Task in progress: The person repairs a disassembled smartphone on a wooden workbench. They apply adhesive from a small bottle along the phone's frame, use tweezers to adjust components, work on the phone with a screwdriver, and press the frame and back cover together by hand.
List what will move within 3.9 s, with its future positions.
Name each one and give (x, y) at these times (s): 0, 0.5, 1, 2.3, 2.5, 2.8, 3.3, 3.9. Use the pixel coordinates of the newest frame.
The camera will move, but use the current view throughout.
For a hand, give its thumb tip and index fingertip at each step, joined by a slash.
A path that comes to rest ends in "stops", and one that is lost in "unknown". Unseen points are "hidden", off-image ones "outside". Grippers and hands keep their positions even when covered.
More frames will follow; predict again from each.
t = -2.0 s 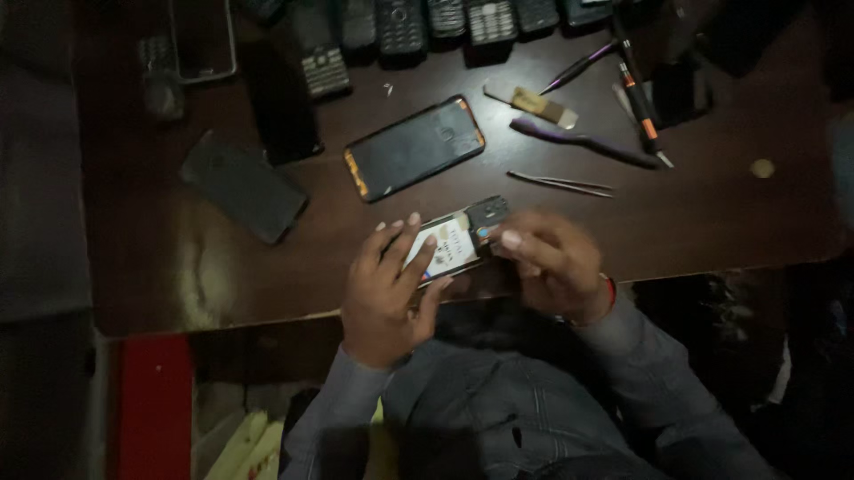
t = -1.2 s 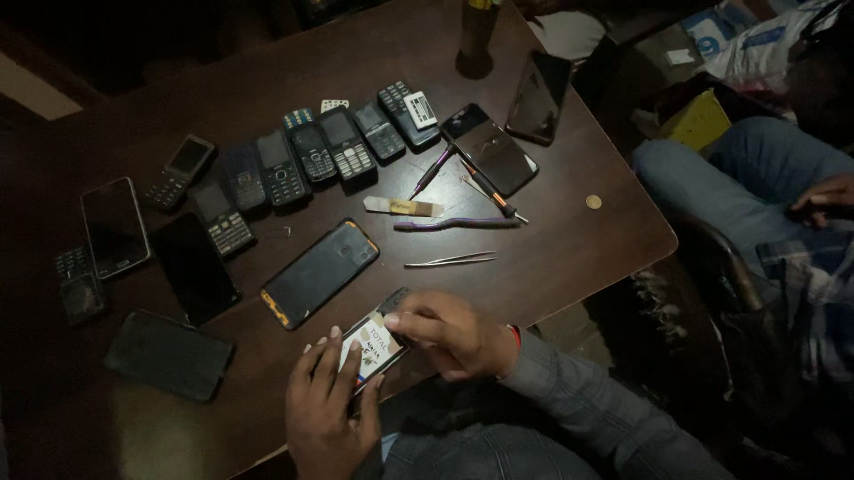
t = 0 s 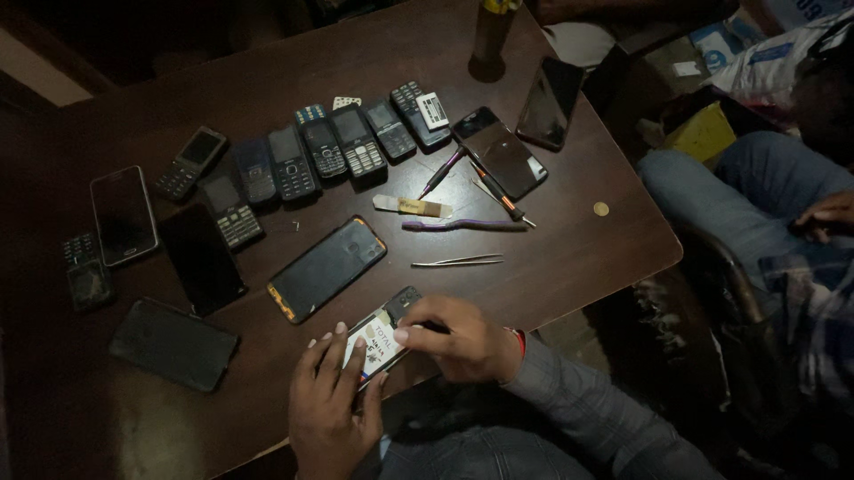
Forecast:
purple-handled precision screwdriver: (403, 335) (429, 325) (413, 312) (436, 312) (435, 306) (474, 287) (483, 317) (488, 327)
opened smartphone with exposed white battery: (378, 341) (399, 332) (369, 335) (391, 332) stops
left hand: (380, 375)/(361, 341) (401, 368)/(384, 331) (369, 369)/(348, 334) (404, 366)/(376, 330) (402, 368)/(375, 331) (402, 370)/(376, 333) (398, 374)/(373, 336) (396, 374)/(372, 338)
right hand: (416, 340)/(399, 336) (439, 329)/(426, 325) (418, 317)/(408, 301) (439, 317)/(435, 302) (447, 309)/(440, 289) (470, 291)/(486, 262) (471, 323)/(504, 303) (481, 327)/(508, 315)

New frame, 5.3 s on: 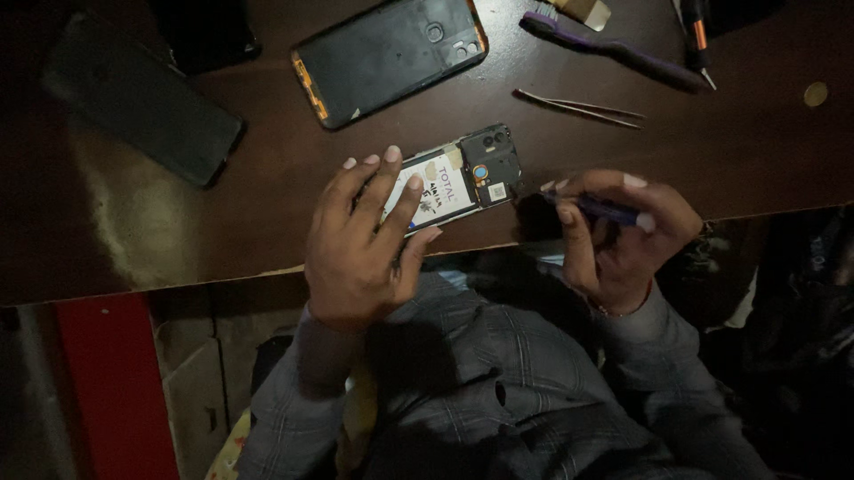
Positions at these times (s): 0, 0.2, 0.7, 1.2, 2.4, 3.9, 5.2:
purple-handled precision screwdriver: (600, 208) (589, 199) (597, 184) (601, 185) (549, 179) (550, 179) (553, 187)
right hand: (568, 198)/(630, 183) (559, 197)/(612, 161) (569, 178)/(625, 131) (568, 179)/(626, 141) (534, 179)/(562, 167) (535, 185)/(564, 179) (549, 186)/(576, 180)

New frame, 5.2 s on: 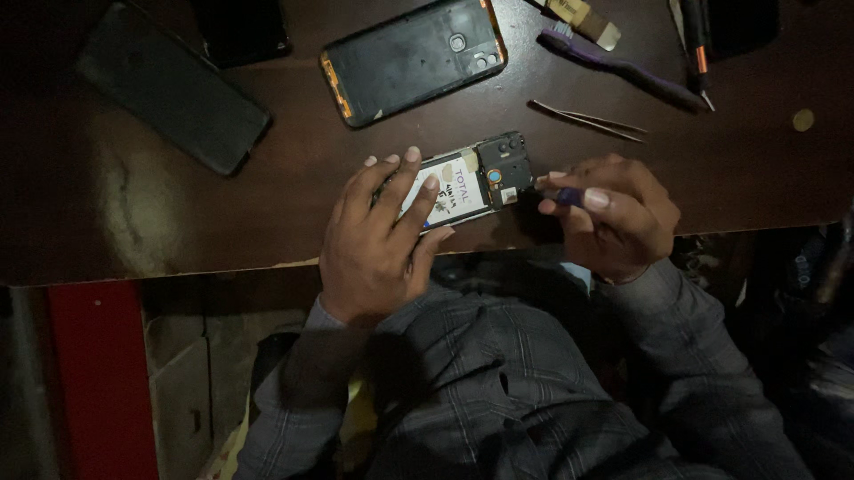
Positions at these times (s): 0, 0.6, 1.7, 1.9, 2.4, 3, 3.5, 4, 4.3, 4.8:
purple-handled precision screwdriver: (564, 195) (558, 193) (582, 180) (580, 179) (562, 182) (541, 184) (540, 180) (540, 190) stops
right hand: (559, 194)/(589, 188) (540, 211)/(579, 189) (556, 184)/(645, 170) (549, 182)/(628, 171) (540, 180)/(599, 166) (535, 193)/(579, 182) (536, 190)/(578, 166) (529, 197)/(579, 194) (528, 197)/(573, 194) (542, 194)/(582, 190)

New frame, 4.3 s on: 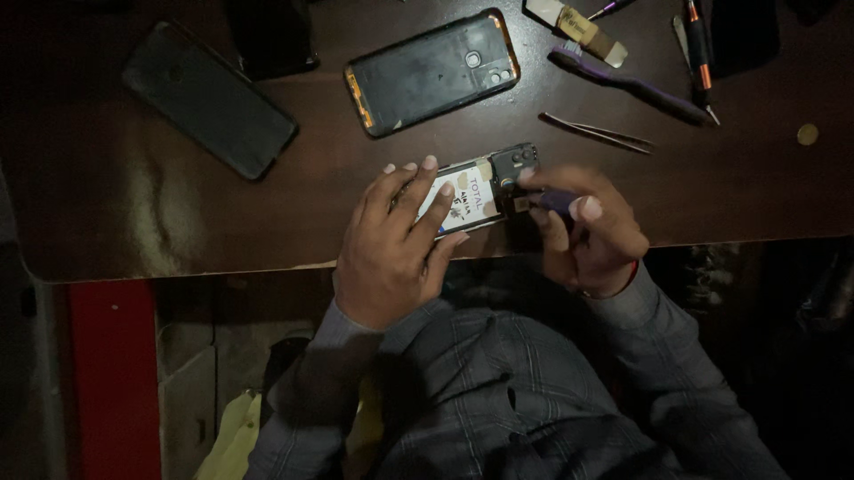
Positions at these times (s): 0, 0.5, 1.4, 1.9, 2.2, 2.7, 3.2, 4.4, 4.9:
left hand: (462, 235)/(449, 184) (459, 235)/(447, 186) (532, 411)/(532, 357) outside outside (584, 441)/(555, 441) (658, 467)/(669, 451) (436, 238)/(416, 191) (431, 236)/(414, 190)
right hand: (541, 206)/(585, 202) (554, 204)/(594, 198) (532, 213)/(567, 197) (545, 195)/(584, 182) (536, 197)/(580, 181) (537, 190)/(587, 181) (531, 193)/(573, 187) (546, 207)/(575, 197) (527, 203)/(565, 195)

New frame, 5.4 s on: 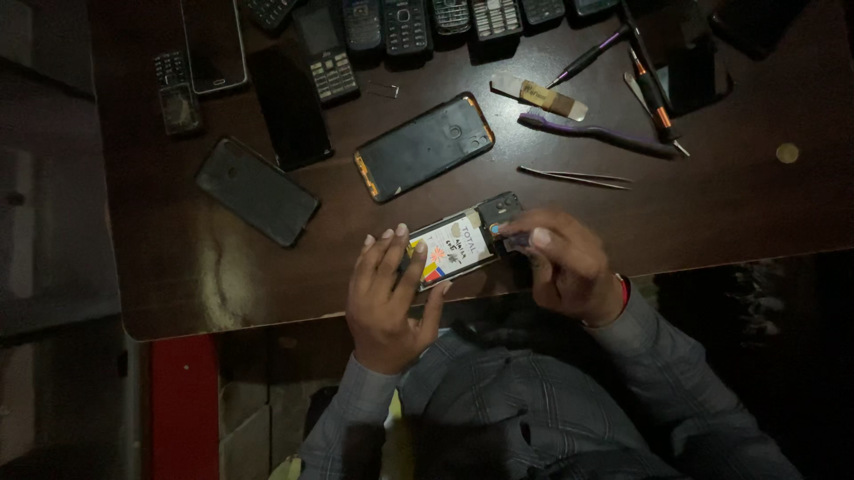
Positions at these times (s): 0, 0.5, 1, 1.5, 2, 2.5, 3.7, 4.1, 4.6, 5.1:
purple-handled precision screwdriver: (518, 239) (514, 239) (521, 236) (587, 229) (568, 273) (571, 273) (557, 270) (552, 265) (555, 191) (590, 218)
left hand: (443, 281)/(421, 245) (443, 281)/(423, 244) (447, 283)/(425, 247) (449, 284)/(425, 248) (450, 288)/(426, 250) (450, 291)/(426, 254) (455, 292)/(432, 254) stops
right hand: (522, 238)/(537, 229) (522, 242)/(530, 234) (526, 242)/(539, 230) (574, 238)/(629, 222) (547, 269)/(603, 274) (547, 270)/(603, 273) (548, 272)/(578, 270) (540, 266)/(568, 260) (542, 209)/(563, 164) (571, 229)/(612, 193)

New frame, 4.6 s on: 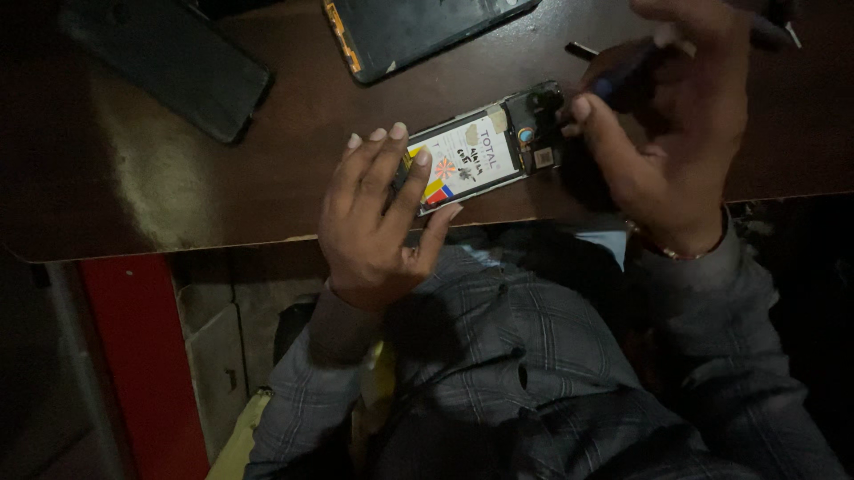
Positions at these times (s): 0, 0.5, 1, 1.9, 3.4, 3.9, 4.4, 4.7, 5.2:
purple-handled precision screwdriver: (618, 77) (655, 124) (640, 159) (645, 169) hidden hidden hidden hidden outside
opened smartphone with exposed white battery: (478, 151) (481, 148) (479, 157) (485, 168) (470, 156) (468, 154) stops
left hand: (454, 206)/(427, 157) (456, 206)/(426, 158) (455, 214)/(425, 160) (464, 224)/(429, 176) (441, 207)/(420, 157) stops
right hand: (586, 104)/(648, 32) (617, 136)/(709, 88) (615, 160)/(693, 133) (612, 170)/(701, 130) (629, 77)/(623, 66) (631, 78)/(621, 56) (618, 93)/(615, 45) (610, 99)/(610, 60) (629, 40)/(637, 16)

